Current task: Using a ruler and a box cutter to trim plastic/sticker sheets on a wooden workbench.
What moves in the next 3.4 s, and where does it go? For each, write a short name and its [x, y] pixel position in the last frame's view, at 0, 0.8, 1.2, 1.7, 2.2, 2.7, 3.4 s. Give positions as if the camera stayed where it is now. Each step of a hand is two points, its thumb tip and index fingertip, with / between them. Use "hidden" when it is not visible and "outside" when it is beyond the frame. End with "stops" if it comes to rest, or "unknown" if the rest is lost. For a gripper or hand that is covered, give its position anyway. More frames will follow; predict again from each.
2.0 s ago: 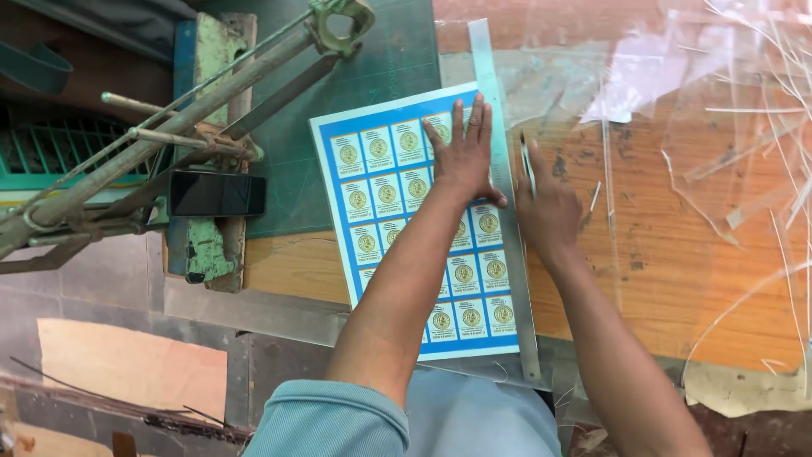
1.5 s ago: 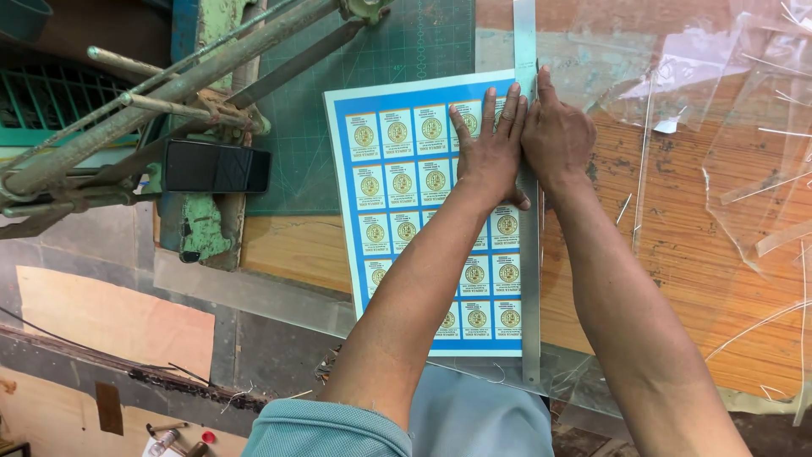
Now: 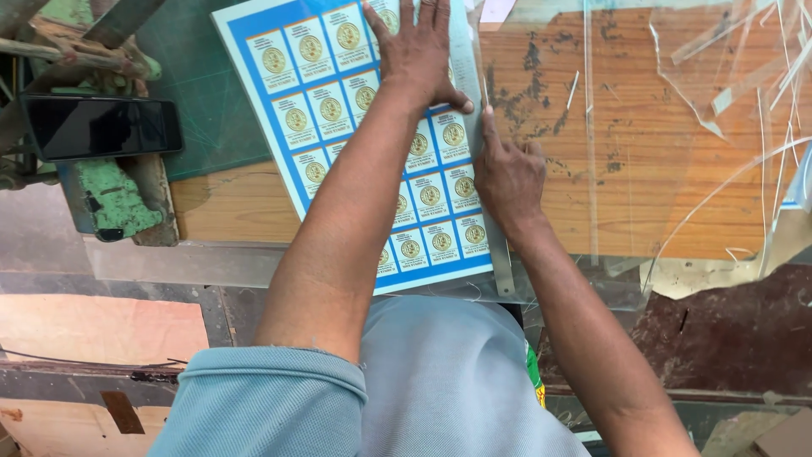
blue-bordered laminated sticker sheet: [374, 142] [374, 142] [374, 142] [374, 142] [349, 161] [98, 153] [287, 101]
long steel ruler: [478, 121] [478, 121] [478, 121] [478, 121] [474, 97] [494, 53] [525, 26]
white box cutter: [491, 133] [516, 261] [523, 281] [561, 226] [547, 226] [563, 221] [588, 201]
thin clear plastic offcut strip: hidden hidden hidden hidden [464, 121] [464, 121] [766, 66]
left hand: [463, 116]/outside [477, 100]/[444, 55] [476, 93]/[443, 48] [357, 179]/[295, 168] [289, 201]/[286, 190] [100, 227]/[93, 211] [243, 187]/[237, 171]
right hand: [487, 146]/[491, 108] [514, 268]/[519, 235] [522, 293]/[526, 261] [546, 252]/[571, 224] [503, 237]/[521, 219] [496, 190]/[514, 178] [787, 36]/[782, 65]

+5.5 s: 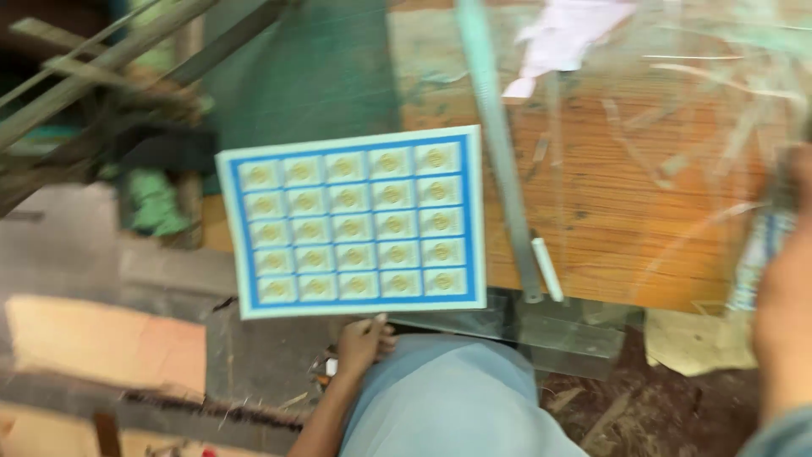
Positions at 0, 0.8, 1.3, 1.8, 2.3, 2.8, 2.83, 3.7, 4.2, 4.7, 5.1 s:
blue-bordered laminated sticker sheet: [351, 227] [357, 230] [357, 230] [357, 230] [357, 230] [357, 230] [357, 230] [332, 248] stops
long steel ruler: [500, 140] [500, 140] [500, 140] [500, 140] [500, 140] [500, 140] [500, 140] [498, 132] [466, 184] [440, 206] [439, 203]
thin clear plastic offcut strip: hidden [726, 90] [719, 91] [717, 106] [713, 108] hidden hidden hidden hidden hidden hidden
left hand: [383, 315]/[389, 329] [421, 246]/[399, 215] [418, 245]/[401, 213] [417, 242]/[402, 211] [416, 237]/[399, 206] [418, 236]/[401, 204] [420, 236]/[402, 204] [412, 233]/[387, 196] [441, 230]/[430, 166] [451, 233]/[429, 152] [448, 236]/[426, 151]

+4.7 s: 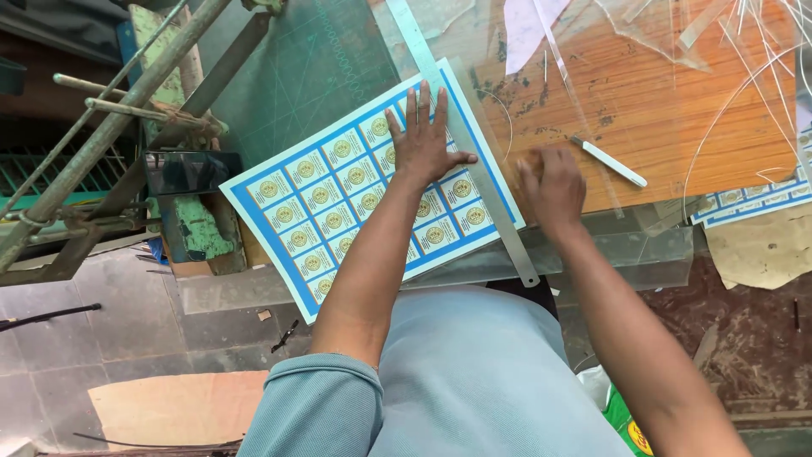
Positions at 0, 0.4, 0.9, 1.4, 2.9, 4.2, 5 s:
long steel ruler: [463, 140] [461, 135] [461, 135] [467, 144] [468, 142] [488, 150] [488, 150]
white box cutter: [612, 163] [612, 163] [612, 163] [612, 163] [612, 163] [499, 116] [461, 70]
right hand: [518, 167]/[531, 155] [512, 132]/[521, 134] [754, 203]/[766, 195] [505, 246]/[519, 216] [514, 245]/[519, 222] [504, 121]/[505, 104] [460, 81]/[461, 52]

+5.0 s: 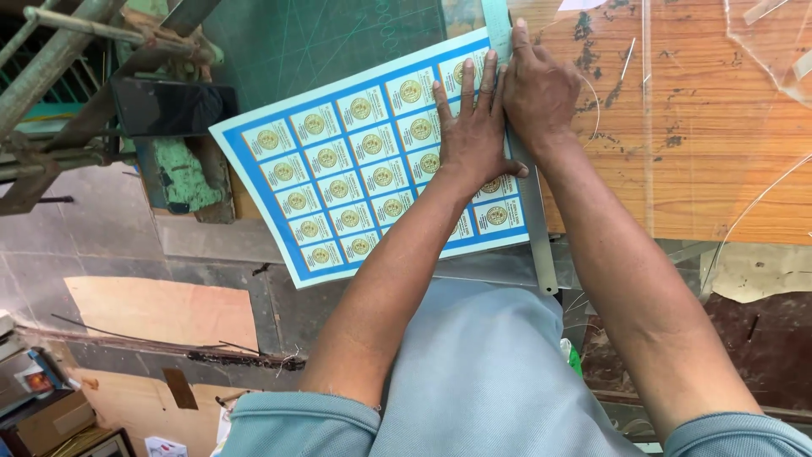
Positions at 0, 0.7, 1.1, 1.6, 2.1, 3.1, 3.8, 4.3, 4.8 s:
blue-bordered laminated sticker sheet: [383, 175] [383, 175] [383, 175] [383, 175] [379, 188] [387, 164] [344, 195] [330, 195] [240, 170]
long steel ruler: [520, 137] [520, 137] [520, 137] [520, 137] [494, 141] [482, 107] stops
white box cutter: [521, 51] [524, 78] [546, 191] [569, 296] [636, 234] [659, 170] [665, 194] stops
short clear plastic offcut strip: hidden hidden hidden hidden [518, 115] [518, 115] [518, 115] [528, 104] outside
left hand: [524, 181]/[502, 68] [524, 179]/[503, 67] [526, 181]/[505, 65] [530, 177]/[507, 65] [498, 194]/[472, 97] [314, 199]/[242, 182] [185, 259]/[180, 251] [183, 283]/[178, 275] [123, 318]/[108, 286]
right hand: [513, 58]/[524, 20] [518, 81]/[524, 52] [537, 202]/[545, 167] [564, 297]/[568, 267] [623, 239]/[646, 215] [640, 159]/[655, 153] [523, 110]/[555, 75] [523, 99]/[535, 101] outside

